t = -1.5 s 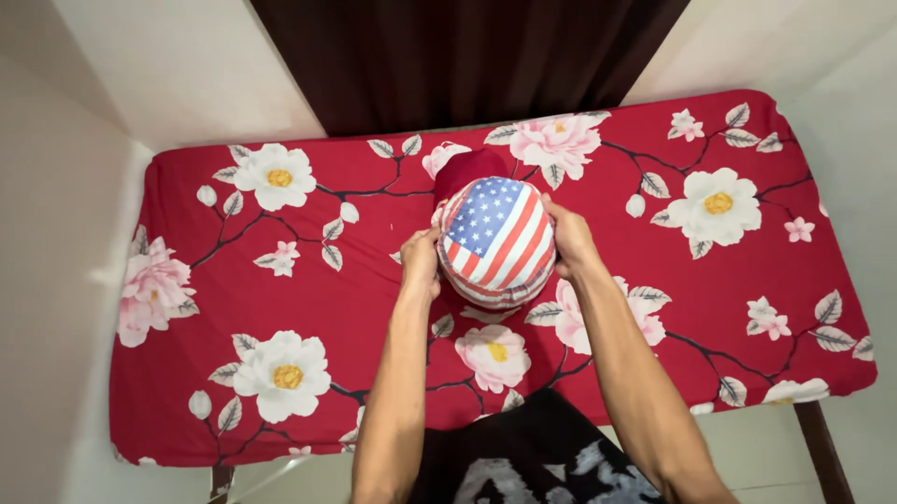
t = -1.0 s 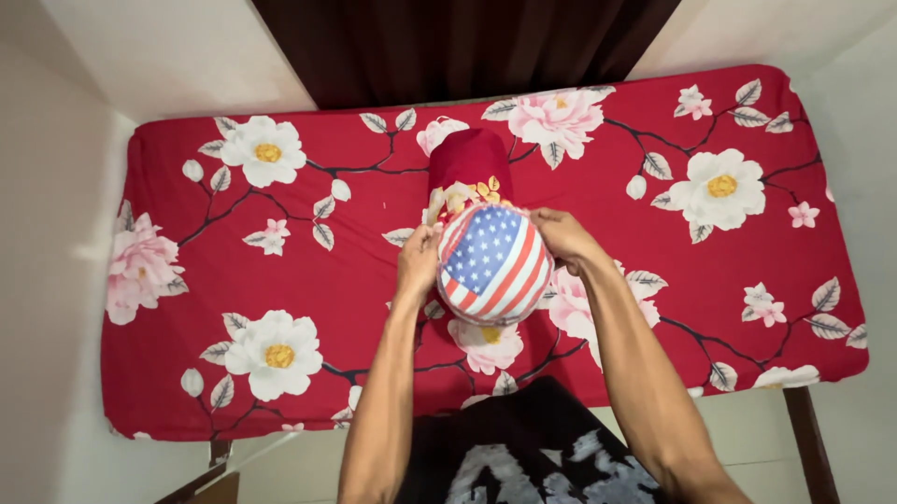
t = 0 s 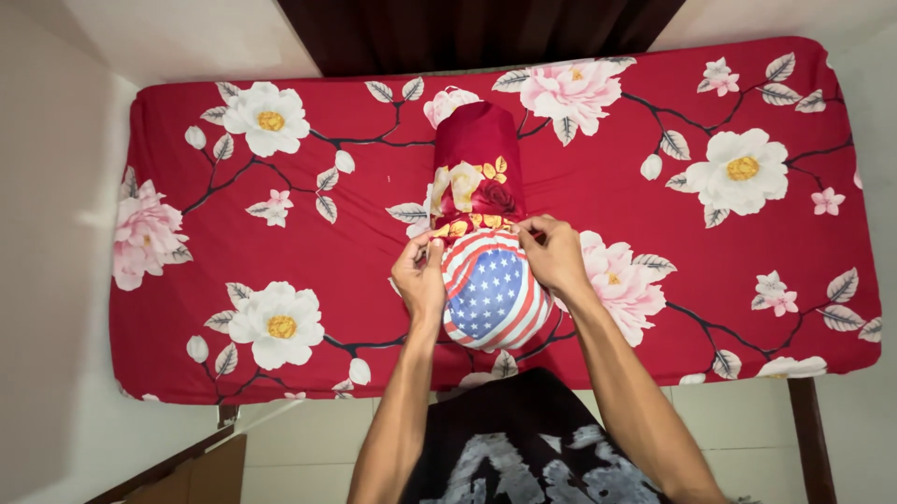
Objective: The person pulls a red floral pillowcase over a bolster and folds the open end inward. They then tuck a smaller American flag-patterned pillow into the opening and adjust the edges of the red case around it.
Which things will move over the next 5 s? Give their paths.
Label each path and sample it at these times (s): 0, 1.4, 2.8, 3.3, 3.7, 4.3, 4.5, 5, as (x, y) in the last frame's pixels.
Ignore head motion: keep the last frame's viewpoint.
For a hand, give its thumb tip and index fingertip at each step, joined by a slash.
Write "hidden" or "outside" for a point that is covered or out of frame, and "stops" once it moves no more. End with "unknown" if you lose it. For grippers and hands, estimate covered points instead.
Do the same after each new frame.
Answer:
American flag-patterned bolster pillow: (493, 291) (498, 308) (501, 301) (506, 310) (504, 317) (519, 304) (518, 300) (521, 296)
left hand: (437, 241)/(435, 233) (455, 242)/(452, 243) (443, 233)/(448, 238) (455, 227)/(462, 240) (459, 227)/(467, 241) (498, 233)/(493, 227) (493, 226)/(488, 225) (490, 210)/(486, 216)
right hand: (517, 229)/(517, 231) (504, 242)/(501, 236) (539, 265)/(538, 256) (527, 256)/(528, 250) (519, 257)/(519, 251) (551, 227)/(545, 234) (546, 225)/(541, 229) (533, 234)/(539, 217)

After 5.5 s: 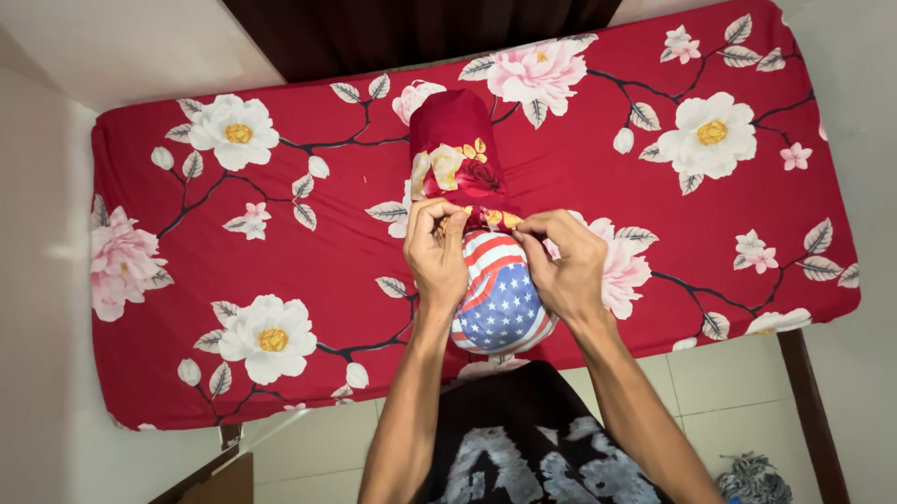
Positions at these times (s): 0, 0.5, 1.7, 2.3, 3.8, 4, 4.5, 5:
red floral pillowcase: (455, 164) (459, 172) (452, 198) (466, 231) (472, 286) (473, 286) (479, 292) (458, 230)
American flag-patterned bolster pillow: (499, 294) (501, 312) (498, 350) (491, 378) (477, 439) (483, 435) (492, 424) (479, 331)
left hand: (462, 210)/(459, 214) (472, 242)/(468, 227) (467, 297)/(463, 291) (465, 334)/(467, 323) (448, 428)/(436, 403) (458, 423)/(443, 395) (453, 397)/(443, 383) (440, 298)/(436, 293)
right hand: (520, 232)/(522, 225) (532, 246)/(532, 232) (513, 295)/(507, 283) (510, 331)/(505, 320) (498, 423)/(506, 395) (509, 418)/(506, 395) (527, 398)/(527, 379) (513, 311)/(514, 291)

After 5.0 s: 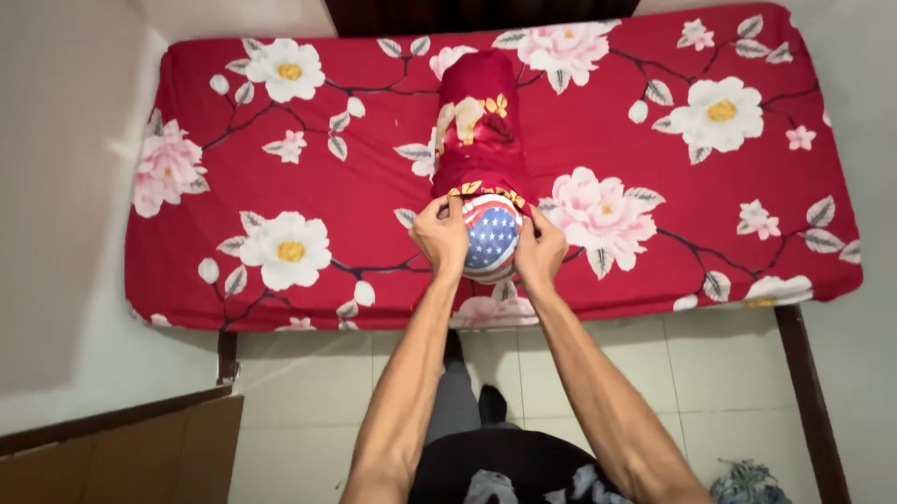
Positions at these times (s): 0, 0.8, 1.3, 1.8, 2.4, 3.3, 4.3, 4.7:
red floral pillowcase: (479, 133) (448, 49) (459, 48) (466, 49) (455, 37) (471, 60) (464, 69) (463, 67)
American flag-patterned bolster pillow: (491, 237) (483, 131) (480, 139) (482, 141) (476, 130) (477, 159) (475, 165) (467, 159)
left hand: (457, 195)/(454, 197) (446, 82)/(446, 83) (445, 87)/(443, 88) (455, 95)/(451, 93) (449, 79)/(448, 82) (465, 116)/(455, 110) (448, 142)/(444, 145) (433, 136)/(433, 142)
right hand: (524, 218)/(526, 203) (529, 119)/(532, 119) (513, 115)/(514, 113) (512, 102)/(513, 105) (501, 78)/(513, 70) (500, 100)/(499, 91) (499, 101)/(500, 94) (489, 96)/(490, 88)

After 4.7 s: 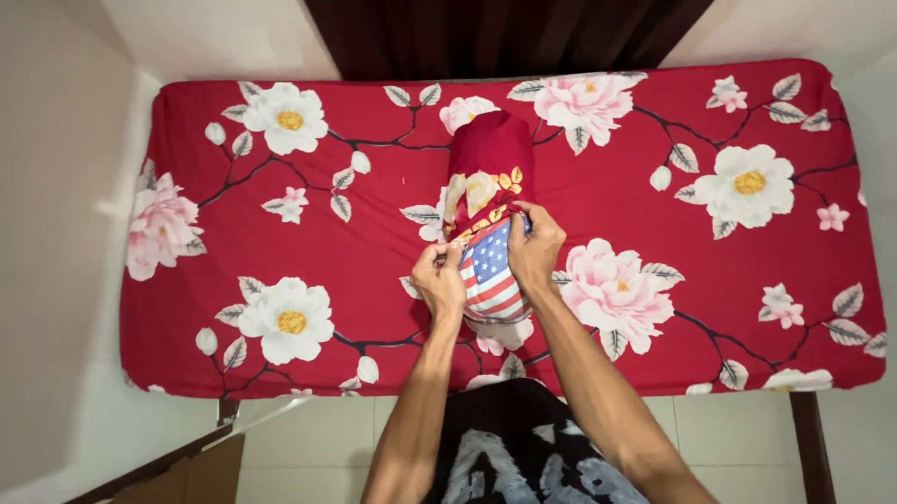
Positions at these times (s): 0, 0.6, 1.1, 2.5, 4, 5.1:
red floral pillowcase: (491, 175) (484, 180) (486, 182) (496, 169) (489, 203) (484, 235)
American flag-patterned bolster pillow: (491, 272) (490, 276) (497, 276) (511, 256) (459, 314) (454, 359)
left hand: (455, 242)/(454, 246) (458, 248)/(460, 256) (467, 242)/(457, 240) (469, 199)/(470, 210) (458, 300)/(440, 260) (446, 362)/(413, 349)
right hand: (519, 211)/(520, 201) (514, 212)/(513, 203) (509, 235)/(523, 215) (549, 218)/(547, 221) (463, 279)/(451, 264) (460, 365)/(492, 334)

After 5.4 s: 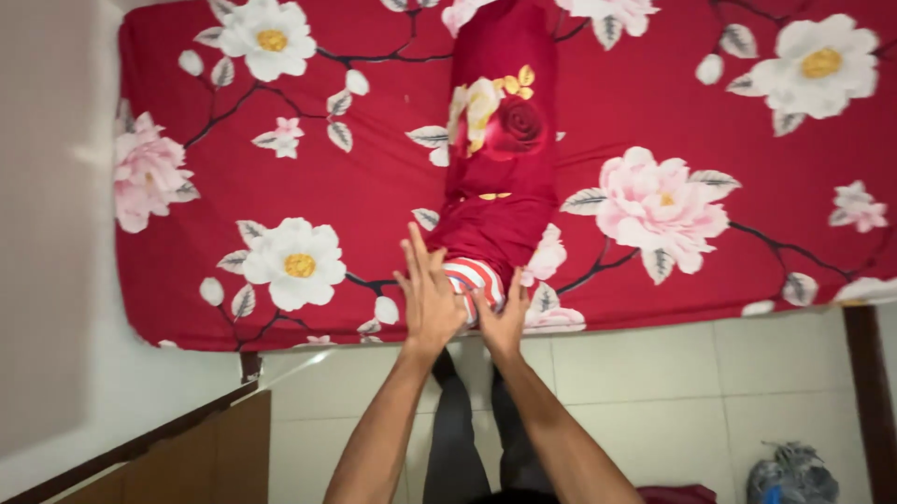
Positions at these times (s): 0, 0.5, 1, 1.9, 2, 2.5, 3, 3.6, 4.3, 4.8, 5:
red floral pillowcase: (502, 140) (466, 147) (387, 168) (367, 222) (366, 226) (357, 245) (361, 251) (358, 256) (366, 246) (356, 245) (354, 251)
American flag-patterned bolster pillow: (472, 284) (408, 303) (367, 326) (368, 334) (366, 338) (353, 354) (357, 351) (365, 361) stops
left hand: (459, 293)/(436, 248) (393, 321)/(383, 281) (352, 324)/(346, 310) (345, 310)/(343, 304) (341, 313)/(341, 311) (327, 332)/(328, 332) (339, 327)/(340, 326) (354, 342)/(349, 335) (336, 354)/(334, 354) (338, 345)/(337, 346) (342, 348)/(339, 345)
right hand: (475, 293)/(516, 269) (410, 311)/(439, 276) (340, 325)/(336, 293) (391, 311)/(393, 297) (389, 313)/(388, 308) (382, 339)/(380, 336) (376, 329)/(374, 324) (386, 337)/(388, 338) (385, 359)/(388, 358) (380, 349)/(373, 343) (387, 344)/(382, 340)

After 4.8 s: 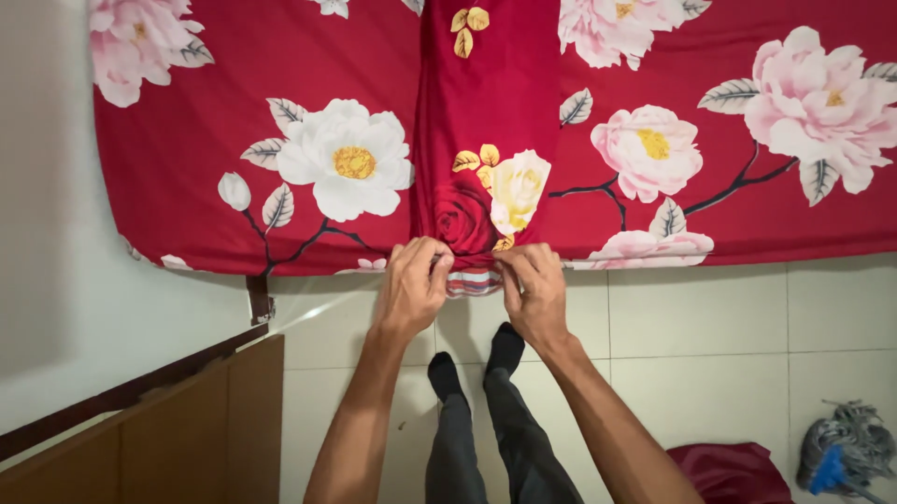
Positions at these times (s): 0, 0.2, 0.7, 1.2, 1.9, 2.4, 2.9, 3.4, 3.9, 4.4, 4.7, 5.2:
red floral pillowcase: (488, 112) (488, 118) (487, 126) (492, 137) (486, 154) (486, 147) (487, 139) (509, 146) (523, 142) (536, 148) (523, 150) (510, 145)
American flag-patterned bolster pillow: (474, 281) (480, 279) (482, 281) (480, 288) hidden hidden hidden hidden (493, 295) hidden hidden hidden
left hand: (448, 257)/(446, 259) (457, 260)/(454, 255) (467, 258)/(465, 243) (467, 272)/(462, 270) (458, 312)/(453, 314) (442, 304)/(429, 266) (412, 299)/(421, 265) (461, 309)/(477, 277) (472, 280)/(479, 248) (501, 302)/(506, 276) (466, 309)/(472, 280) (463, 297)/(439, 263)
right hand: (503, 265)/(498, 256) (515, 259)/(512, 252) (509, 255)/(513, 243) (500, 257)/(502, 249) (492, 311)/(495, 306) (465, 320)/(475, 283) (474, 310)/(478, 307) (507, 313)/(504, 285) (566, 291)/(558, 278) (540, 306)/(539, 295) (516, 318)/(513, 309) (529, 304)/(556, 258)

